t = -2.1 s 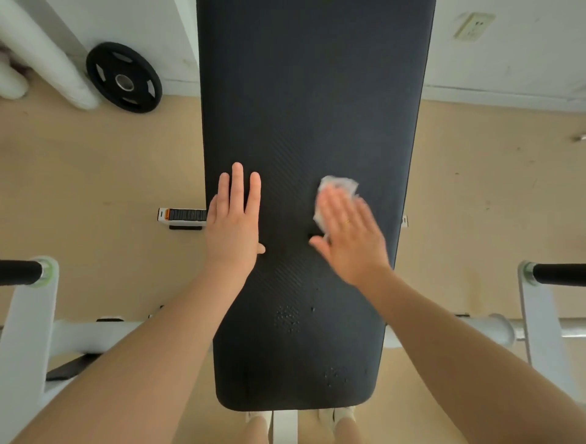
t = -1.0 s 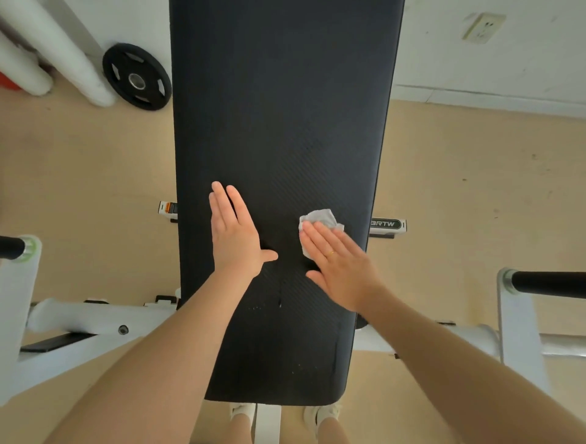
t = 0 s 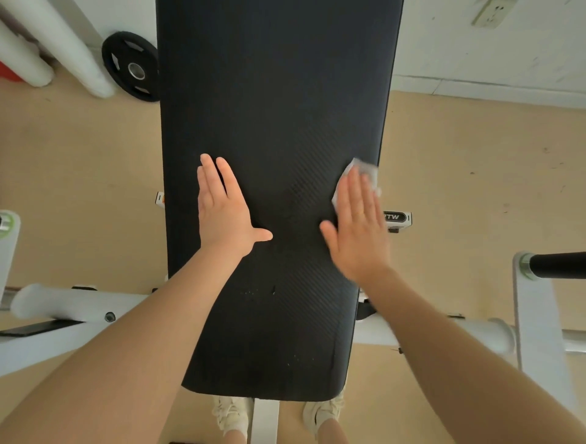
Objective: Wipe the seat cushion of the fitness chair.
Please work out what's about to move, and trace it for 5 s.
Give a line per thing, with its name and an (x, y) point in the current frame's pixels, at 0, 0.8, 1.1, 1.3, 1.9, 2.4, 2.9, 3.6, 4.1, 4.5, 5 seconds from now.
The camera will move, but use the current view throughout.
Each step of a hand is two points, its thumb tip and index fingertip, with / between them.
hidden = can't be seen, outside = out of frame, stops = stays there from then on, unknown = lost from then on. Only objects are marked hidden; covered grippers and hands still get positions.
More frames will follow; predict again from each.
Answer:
white wet wipe: (357, 183) (277, 194) (323, 172) (235, 202) (192, 205) (193, 212) (222, 202) (260, 207) (276, 207) (281, 288) (299, 322)
left hand: (273, 226)/(220, 154) (254, 231)/(222, 158) (227, 236)/(165, 193) (210, 237)/(170, 187) (148, 217)/(168, 203) (143, 229)/(169, 212) (155, 247)/(170, 212) (232, 292)/(195, 234) (239, 297)/(200, 235) (242, 306)/(218, 242) (253, 315)/(261, 254)
right hand: (325, 218)/(345, 177) (251, 232)/(266, 190) (286, 201)/(312, 159) (216, 246)/(223, 203) (173, 251)/(174, 204) (188, 223)/(190, 184) (223, 222)/(223, 182) (257, 233)/(264, 191) (280, 230)/(286, 186) (292, 303)/(281, 266) (310, 344)/(302, 306)

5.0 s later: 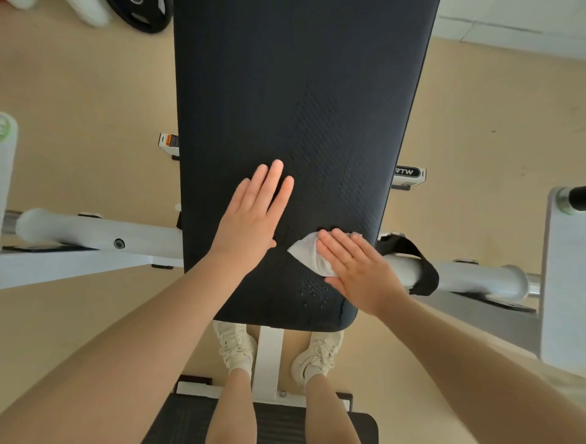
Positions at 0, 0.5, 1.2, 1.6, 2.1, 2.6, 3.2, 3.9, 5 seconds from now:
white wet wipe: (316, 253) (330, 209) (257, 208) (283, 200) (253, 216) (274, 239) (275, 268) (312, 266) (313, 275)
left hand: (269, 243)/(281, 178) (270, 238)/(288, 178) (237, 209)/(228, 151) (191, 207)/(184, 174) (184, 207)/(188, 176) (220, 235)/(211, 195) (272, 281)/(258, 233) (290, 251)/(286, 251) (249, 287)/(260, 217)
right hand: (325, 274)/(319, 237) (331, 236)/(340, 193) (240, 240)/(262, 198) (269, 215)/(300, 186) (252, 232)/(276, 202) (278, 261)/(297, 229) (275, 294)/(286, 259) (336, 258)/(336, 265) (315, 291)/(308, 260)

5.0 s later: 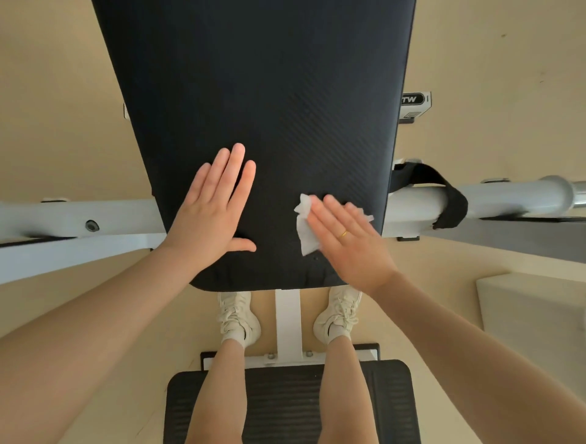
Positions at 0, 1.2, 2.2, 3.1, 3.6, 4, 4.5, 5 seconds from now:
white wet wipe: (320, 223) (284, 216) (322, 224) (251, 177) (195, 294) (224, 257) (300, 172) (317, 216)
left hand: (249, 249)/(244, 163) (251, 247)/(248, 163) (247, 222)/(246, 167) (184, 217)/(156, 172) (162, 223)/(160, 175) (176, 218)/(158, 176) (223, 226)/(210, 184) (264, 219)/(252, 176)
right hand: (325, 242)/(311, 206) (290, 244)/(282, 204) (315, 255)/(322, 212) (257, 209)/(248, 171) (238, 303)/(197, 297) (266, 279)/(229, 266) (336, 202)/(303, 173) (325, 244)/(317, 211)

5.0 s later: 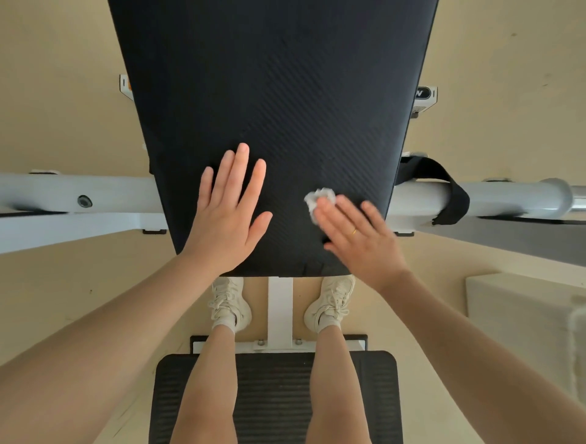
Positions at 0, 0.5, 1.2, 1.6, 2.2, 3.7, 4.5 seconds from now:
white wet wipe: (320, 204) (318, 228) (305, 210) (374, 71) outside hidden hidden
left hand: (267, 204)/(257, 158) (282, 192)/(267, 147) (264, 194)/(267, 145) (222, 63)/(203, 4) outside outside outside
right hand: (327, 233)/(321, 199) (323, 269)/(319, 230) (346, 245)/(304, 207) (396, 59)/(376, 55) outside outside unknown

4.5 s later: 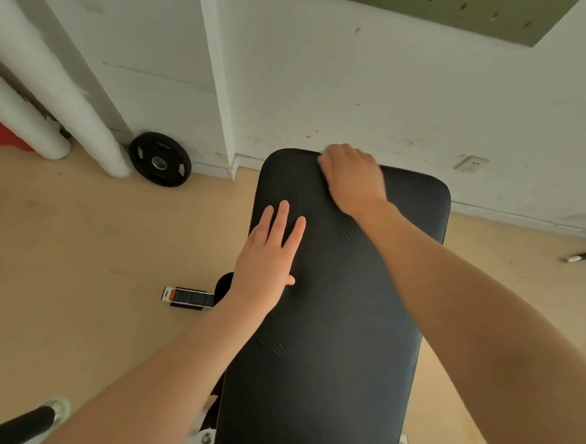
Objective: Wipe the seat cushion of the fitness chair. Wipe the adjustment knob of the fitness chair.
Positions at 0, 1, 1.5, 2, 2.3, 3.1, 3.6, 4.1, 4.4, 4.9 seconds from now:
white wet wipe: (324, 153) (409, 355) (415, 309) (417, 379) (411, 397) outside outside outside outside outside
left hand: (296, 270)/(303, 209) (379, 379)/(406, 316) (358, 396)/(394, 343) (351, 396)/(390, 357) (335, 442)/(374, 396) outside outside outside outside outside
right hand: (327, 157)/(331, 156) (416, 332)/(399, 336) (418, 312)/(414, 291) (425, 414)/(428, 370) (403, 373)/(402, 350) outside/(395, 427) outside outside outside outside

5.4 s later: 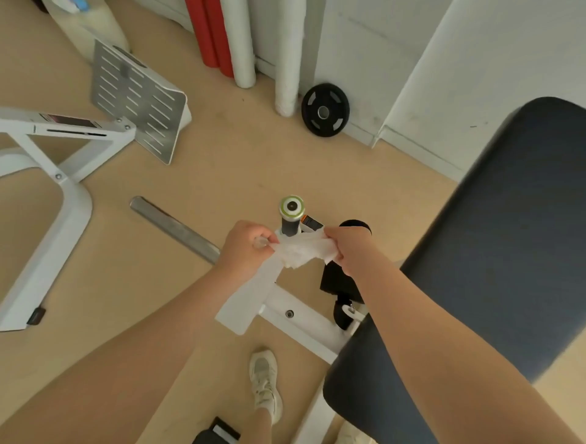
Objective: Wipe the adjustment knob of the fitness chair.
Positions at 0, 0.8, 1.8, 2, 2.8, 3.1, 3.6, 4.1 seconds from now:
white wet wipe: (303, 249) (297, 228) (297, 240) (311, 232) outside outside outside outside
left hand: (268, 247)/(276, 245) (295, 212)/(299, 195) (296, 213)/(300, 197) (289, 212)/(297, 194) outside outside outside outside
right hand: (322, 231)/(328, 237) (277, 222)/(282, 206) (304, 253)/(299, 258) (312, 242)/(308, 240) outside outside outside outside

